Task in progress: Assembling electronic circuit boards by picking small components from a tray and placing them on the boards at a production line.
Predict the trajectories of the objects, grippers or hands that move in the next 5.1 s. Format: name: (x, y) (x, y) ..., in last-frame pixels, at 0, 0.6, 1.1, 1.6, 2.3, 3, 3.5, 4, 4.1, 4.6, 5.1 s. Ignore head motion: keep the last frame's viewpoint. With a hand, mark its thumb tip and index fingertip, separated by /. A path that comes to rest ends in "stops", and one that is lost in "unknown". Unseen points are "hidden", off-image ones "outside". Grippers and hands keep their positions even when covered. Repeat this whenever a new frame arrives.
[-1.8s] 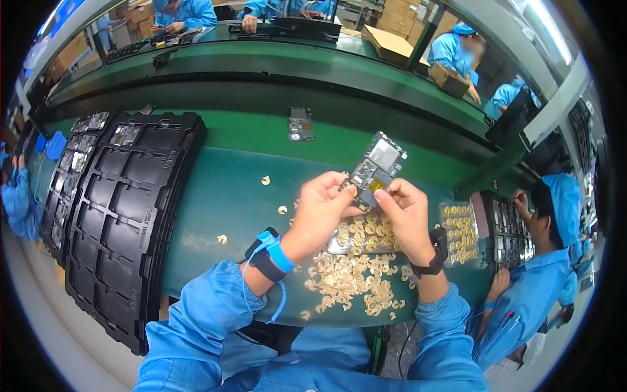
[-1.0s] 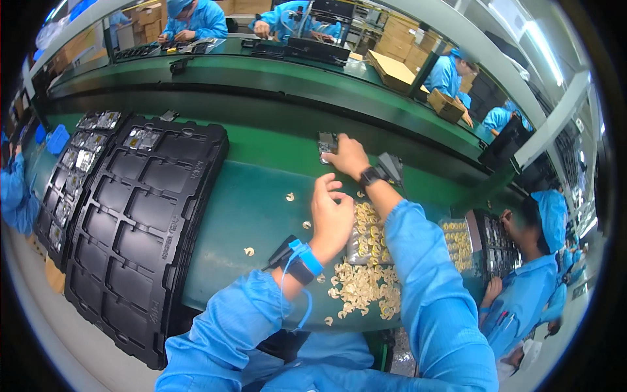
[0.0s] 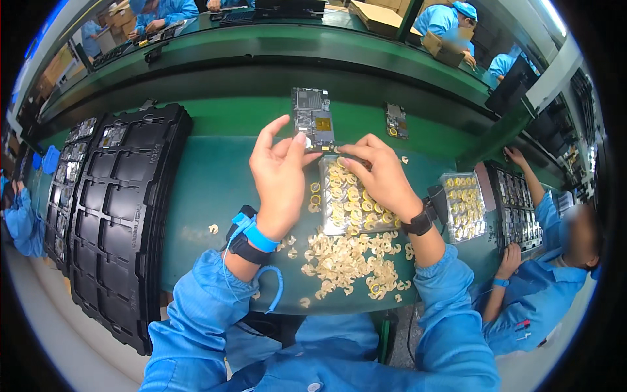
dark circuit board with metal shield: (313, 120) (353, 134) (354, 130) (350, 124) (346, 126) (357, 144) (339, 129) (361, 144) (356, 144) (346, 136) (355, 129)
small yellow ring: hidden (351, 160) (348, 157) (348, 155) (346, 156) (342, 157) (336, 151) (354, 161) (355, 158) (346, 154) (352, 160)
left hand: (302, 134)/(292, 118) (346, 164)/(348, 165) (345, 166)/(348, 161) (342, 163)/(347, 155) (340, 165)/(344, 159) (336, 153)/(352, 163) (330, 148)/(338, 148) (348, 163)/(356, 164) (345, 160)/(355, 162) (345, 162)/(348, 158) (345, 165)/(350, 152)
right hand: (349, 163)/(345, 150) (360, 159)/(357, 153) (357, 159)/(360, 153) (356, 162)/(359, 150) (354, 159)/(356, 153) (353, 175)/(352, 160) (347, 178)/(353, 159) (365, 164)/(362, 155) (363, 162)/(361, 152) (359, 168)/(359, 159) (360, 166)/(361, 158)

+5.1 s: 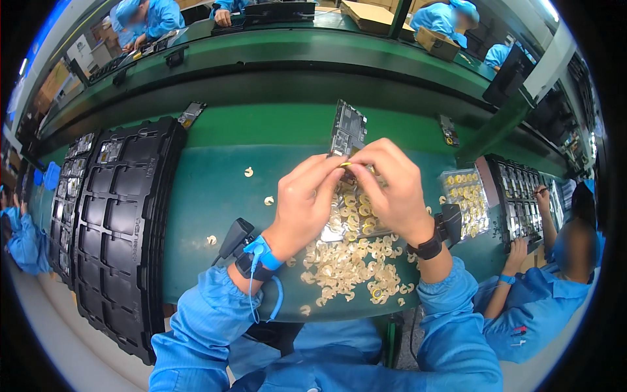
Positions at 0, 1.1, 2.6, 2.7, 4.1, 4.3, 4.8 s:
dark circuit board with metal shield: (348, 132) (366, 132) (358, 136) (359, 136) (342, 135) (345, 136) (338, 136)
small yellow ring: (346, 165) (347, 169) (337, 167) (337, 167) (329, 161) stops
left hand: (338, 170)/(343, 157) (340, 170)/(345, 145) (334, 166)/(337, 143) (334, 166)/(336, 143) (328, 157)/(331, 137) (332, 157)/(335, 138) (336, 159)/(336, 139)
right hand: (354, 170)/(355, 163) (356, 169)/(360, 167) (355, 177)/(348, 164) (355, 177)/(347, 163) (361, 151)/(359, 158) stops

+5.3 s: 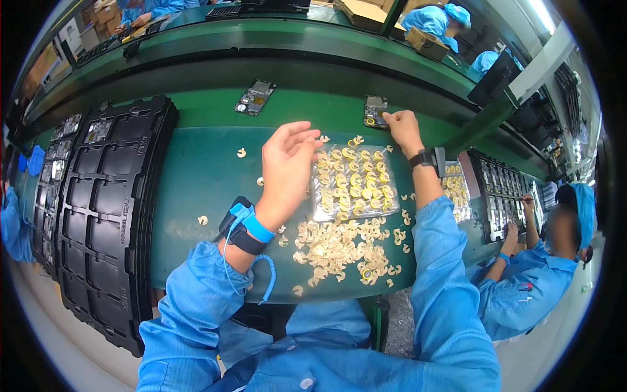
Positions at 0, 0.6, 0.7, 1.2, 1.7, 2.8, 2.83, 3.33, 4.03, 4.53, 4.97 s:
dark circuit board with metal shield: (376, 112) (423, 120) stops
dark circuit board with metal shield: (255, 97) (255, 97) (255, 97) (255, 97) (255, 97) (255, 97) (255, 97) (255, 97) (331, 94) (390, 110) (390, 131)
small yellow ring: (369, 122) (422, 128) stops
small yellow ring: hidden hidden (348, 165) (350, 160) (330, 147) (345, 155) (345, 156) (361, 131) (351, 138) (347, 159) (344, 168)
left hand: (310, 137)/(309, 123) (310, 144)/(313, 133) (326, 154)/(329, 147) (344, 164)/(348, 163) (324, 142)/(332, 149) (338, 158)/(341, 157) (338, 159)/(341, 158) (277, 106)/(266, 97) (306, 109)/(299, 106) (319, 145)/(328, 133) (337, 162)/(345, 150)
right hand: (383, 113)/(387, 124) (344, 179)/(346, 172) (349, 172)/(351, 166) (354, 167)/(360, 162) (345, 190)/(345, 182) (353, 164)/(355, 153) (353, 163)/(354, 154) (366, 134)/(366, 135) (356, 144)/(356, 142) (356, 163)/(357, 159) (355, 171)/(357, 169)

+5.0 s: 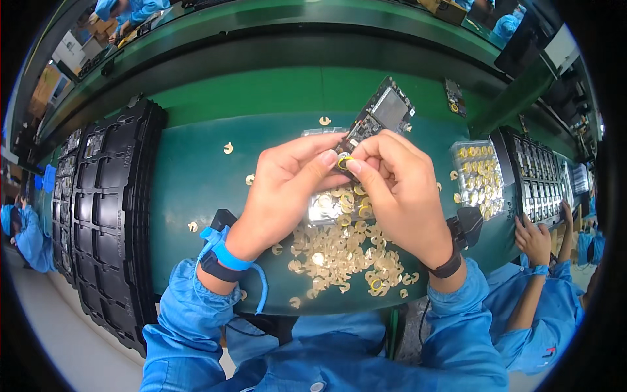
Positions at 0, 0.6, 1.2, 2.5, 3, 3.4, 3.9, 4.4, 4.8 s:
dark circuit board with metal shield: (377, 123) (376, 123) (372, 123) (369, 121) (362, 109) (366, 103) (341, 99) (345, 108) (343, 107)
small yellow ring: (345, 163) (346, 163) (337, 161) hidden (334, 141) (335, 140) (310, 146) (318, 150) (317, 152)
left hand: (334, 156)/(348, 136) (340, 168)/(349, 139) (333, 159)/(340, 134) (355, 147)/(364, 139) (341, 133)/(350, 115) (345, 140)/(342, 121) (323, 145)/(322, 117) (324, 146)/(328, 119) (325, 147)/(329, 123)
right hand: (359, 165)/(363, 163) (359, 167)/(370, 169) (355, 167)/(351, 154) (376, 150)/(367, 140) (390, 137)/(387, 122) (392, 126)/(393, 134) (368, 135)/(370, 125) (367, 140)/(368, 133) (366, 138)/(366, 133)

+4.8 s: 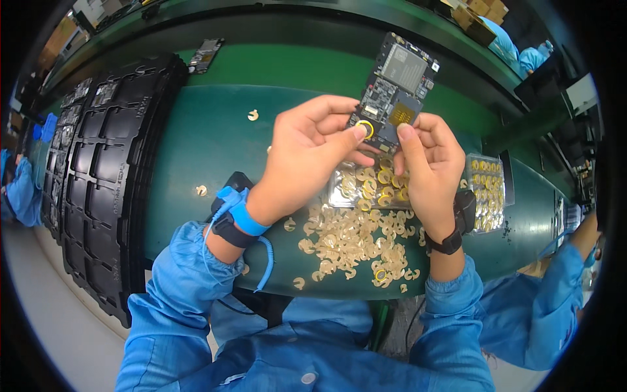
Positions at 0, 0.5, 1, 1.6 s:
dark circuit board with metal shield: (394, 93) (393, 99) (379, 55) (374, 58)
small yellow ring: (363, 129) (364, 131) (369, 66) (367, 70)
left hand: (364, 128)/(368, 106) (373, 131)/(375, 123) (338, 92)/(347, 92) (326, 115)/(330, 106)
right hand: (401, 129)/(401, 124) (405, 135)/(407, 132) (395, 60)/(399, 72) (366, 135)/(363, 120)

